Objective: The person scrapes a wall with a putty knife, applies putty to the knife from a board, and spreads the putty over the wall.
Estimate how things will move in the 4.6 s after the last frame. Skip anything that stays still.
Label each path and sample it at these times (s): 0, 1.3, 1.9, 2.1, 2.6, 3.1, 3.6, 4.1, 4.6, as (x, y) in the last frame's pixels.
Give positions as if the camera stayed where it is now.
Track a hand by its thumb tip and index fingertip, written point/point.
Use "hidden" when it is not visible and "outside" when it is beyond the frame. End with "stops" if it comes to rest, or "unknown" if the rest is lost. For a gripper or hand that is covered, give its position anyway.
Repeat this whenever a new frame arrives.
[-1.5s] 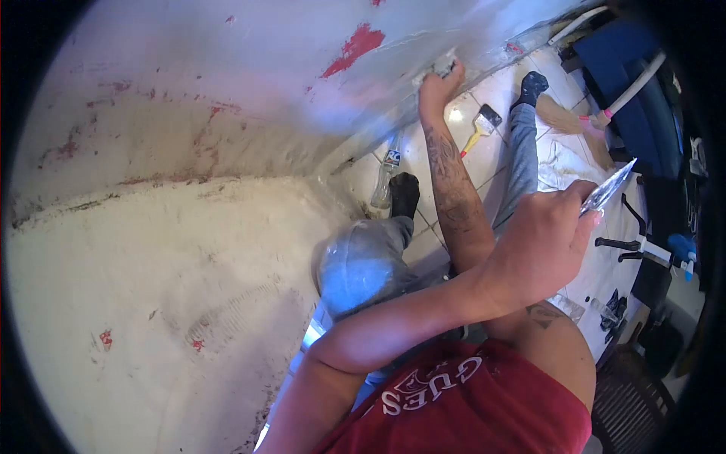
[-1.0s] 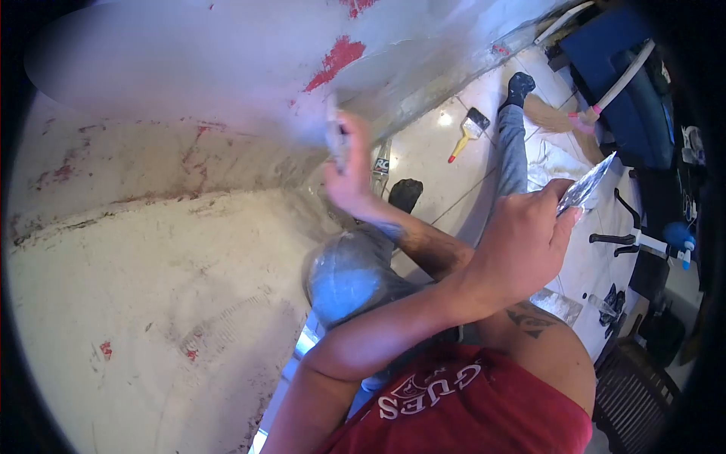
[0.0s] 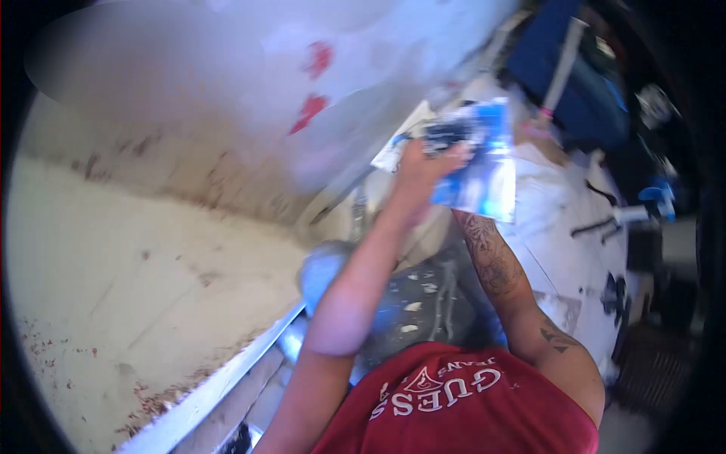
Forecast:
wide metal putty scraper: (465, 153) (329, 177) (338, 204) (338, 205) (411, 219) (538, 294) (483, 255) (475, 251) (473, 248)
small metal putty scraper: (399, 142) (529, 333) (534, 325) (532, 325) (568, 324) (589, 325) (544, 335) (539, 324) (532, 322)
left hand: (464, 154)/(460, 139) (320, 179)/(327, 166) (333, 202)/(336, 195) (334, 203)/(336, 196) (401, 221)/(405, 204) (538, 295)/(539, 285) (483, 249)/(486, 239) (478, 244)/(479, 232) (474, 243)/(476, 231)
right hand: (431, 162)/(417, 132) (532, 339)/(535, 334) (534, 331)/(535, 323) (530, 335)/(530, 325) (565, 331)/(573, 320) (583, 332)/(594, 318) (546, 338)/(546, 331) (541, 328)/(541, 320) (532, 333)/(530, 323)

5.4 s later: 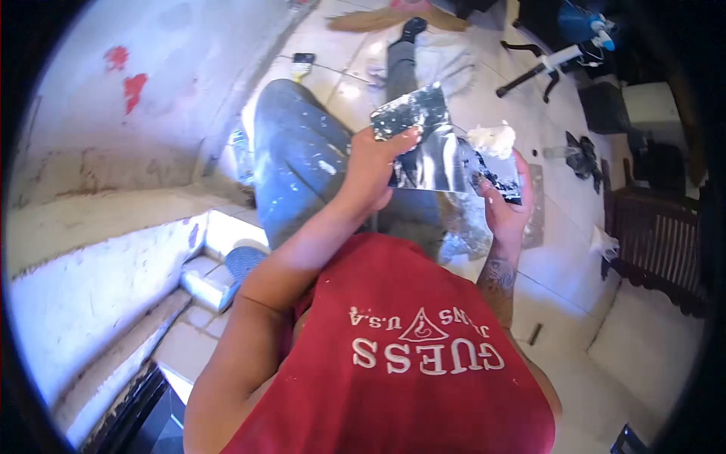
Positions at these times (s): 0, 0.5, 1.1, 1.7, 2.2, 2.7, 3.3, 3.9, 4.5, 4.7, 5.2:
wide metal putty scraper: (420, 142) (346, 144) (341, 112) (338, 100) (332, 108) (334, 108) (336, 101) (344, 115) (349, 119) (352, 120) (337, 112)
small metal putty scraper: (495, 170) (425, 159) (429, 136) (368, 157) (384, 148) (369, 133) (351, 143) (392, 137) (394, 110) (385, 126) (365, 135)
left hand: (416, 135)/(417, 125) (333, 138)/(336, 127) (334, 107)/(335, 102) (331, 103)/(330, 103) (327, 105)/(330, 110) (322, 105)/(323, 110) (327, 100)/(327, 108) (335, 106)/(341, 101) (343, 105)/(345, 103) (344, 104)/(339, 104) (339, 97)/(337, 102)
right hand: (484, 184)/(501, 149) (434, 172)/(416, 133) (438, 160)/(424, 118) (402, 175)/(375, 152) (414, 157)/(384, 136) (409, 148)/(380, 125) (393, 156)/(360, 139) (402, 153)/(379, 114) (417, 128)/(384, 95) (403, 132)/(375, 110) (370, 140)/(348, 115)

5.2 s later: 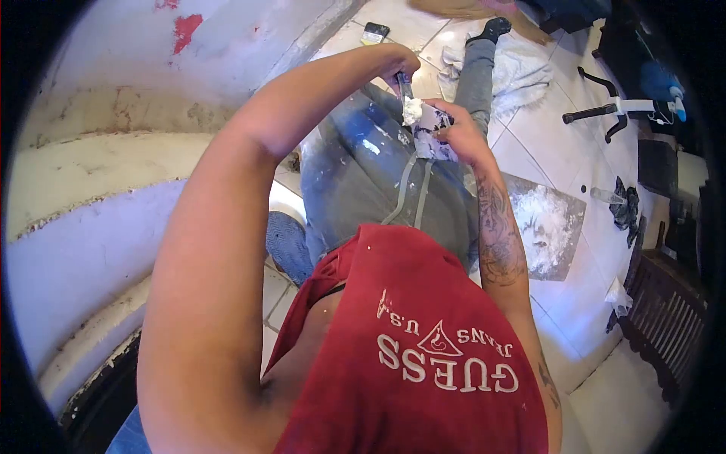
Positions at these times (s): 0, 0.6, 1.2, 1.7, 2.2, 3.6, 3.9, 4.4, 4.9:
wide metal putty scraper: (406, 96) (415, 94) (395, 94) (401, 93) (415, 103) (389, 89) (394, 88) (405, 103) (399, 82)
small metal putty scraper: (433, 133) (516, 124) (495, 148) (421, 154) (462, 133) (482, 137) (413, 146) (452, 134) (419, 139)
left hand: (412, 82)/(408, 86) (396, 70)/(403, 71) (378, 84)/(385, 78) (394, 89)/(394, 90) (402, 95)/(406, 88) (378, 84)/(380, 79) (392, 92)/(393, 90) (395, 92)/(400, 90) (396, 86)/(397, 83)
right hand: (438, 139)/(421, 107) (519, 144)/(525, 88) (501, 171)/(492, 125) (448, 178)/(424, 142) (474, 164)/(456, 122) (495, 163)/(470, 114) (440, 175)/(416, 135) (466, 158)/(442, 110) (449, 165)/(417, 121)

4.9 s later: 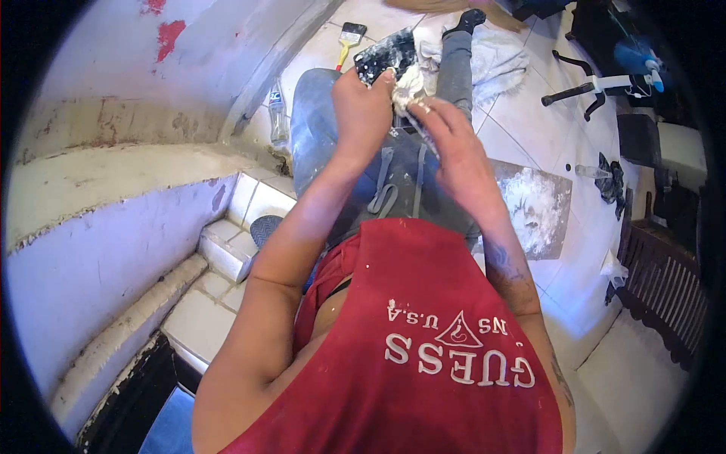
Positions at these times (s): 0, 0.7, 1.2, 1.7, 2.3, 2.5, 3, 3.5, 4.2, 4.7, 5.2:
wide metal putty scraper: (394, 72) (397, 93) (393, 73) (303, 68) (262, 36) outside outside outside (212, 3) (190, 14) (235, 8)
small metal putty scraper: (417, 125) (454, 114) (413, 131) (512, 72) outside (250, 23) (210, 46) outside (244, 3) (289, 28) (173, 42)
left hand: (391, 76)/(391, 73) (381, 78)/(387, 77) (383, 75)/(381, 77) (282, 58)/(291, 49) (237, 34)/(259, 15) outside outside outside (201, 6)/(204, 4) (173, 19)/(175, 14) (231, 4)/outside
right hand: (447, 148)/(416, 107) (473, 153)/(449, 112) (442, 152)/(411, 117) (530, 92)/(520, 62) outside (248, 30)/(244, 14) (217, 42)/(215, 32) outside (278, 16)/outside (298, 39)/(287, 2) (174, 61)/(170, 38)

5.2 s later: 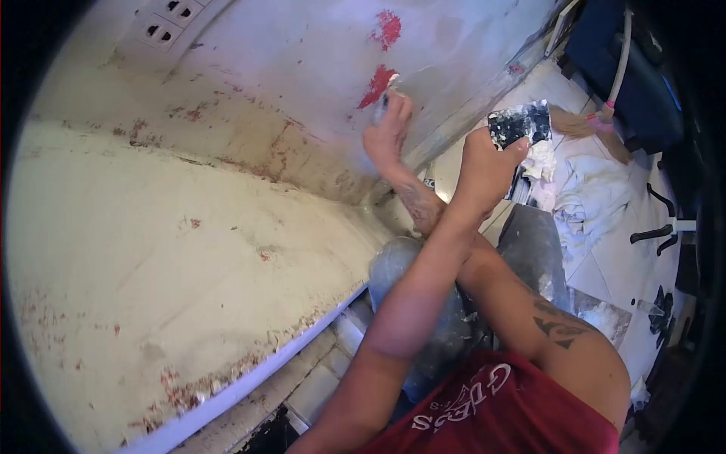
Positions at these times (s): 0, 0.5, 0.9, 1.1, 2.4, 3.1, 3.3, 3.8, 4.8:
small metal putty scraper: (386, 96) (404, 94) (369, 145) (394, 101) (437, 89) (464, 101) (449, 81) (357, 150) (405, 173)
left hand: (526, 145)/(526, 138) (528, 151)/(528, 148) (527, 150)/(528, 149) (525, 145)/(526, 142) (519, 142)/(517, 139) (521, 140)/(515, 132) (525, 139)/(522, 133) (518, 140)/(520, 139) (518, 125)/(518, 115)
right hand: (378, 120)/(385, 90) (400, 108)/(411, 83) (372, 158)/(376, 128) (392, 122)/(404, 94) (424, 113)/(437, 92) (427, 116)/(442, 97) (438, 89)/(451, 76) (360, 168)/(366, 135) (416, 182)/(412, 146)

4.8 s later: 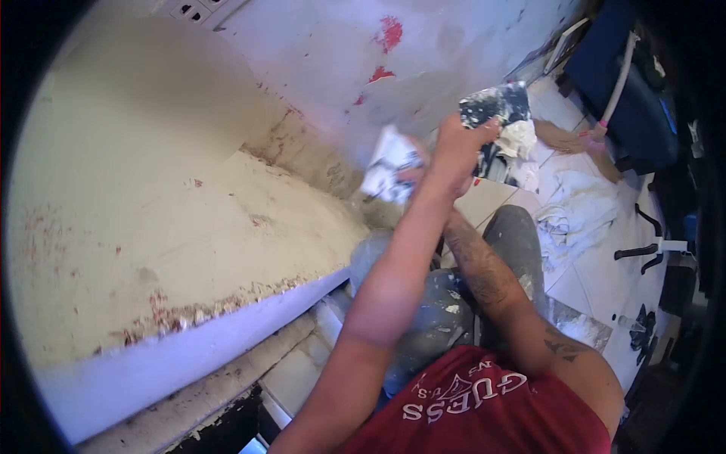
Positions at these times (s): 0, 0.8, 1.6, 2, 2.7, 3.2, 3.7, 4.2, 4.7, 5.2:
wide metal putty scraper: (503, 134) (489, 126) (468, 131) (492, 132) (510, 146) (508, 148) (510, 148) (508, 150) stops
small metal putty scraper: (392, 167) (510, 181) (504, 191) (424, 176) (371, 92) (400, 85) (374, 90) (392, 90) (388, 123) (356, 115)
left hand: (499, 124)/(499, 115) (478, 116)/(479, 110) (462, 119)/(459, 118) (487, 124)/(481, 115) (510, 138)/(511, 132) (509, 139)/(512, 136) (511, 141)/(514, 138) (508, 141)/(509, 134) stops
right hand: (403, 176)/(401, 142) (522, 197)/(510, 172) (531, 208)/(502, 183) (443, 182)/(441, 151) (361, 110)/(378, 82) (396, 101)/(406, 76) (369, 106)/(379, 78) (381, 109)/(394, 81) (388, 138)/(390, 111) (348, 130)/(355, 104)

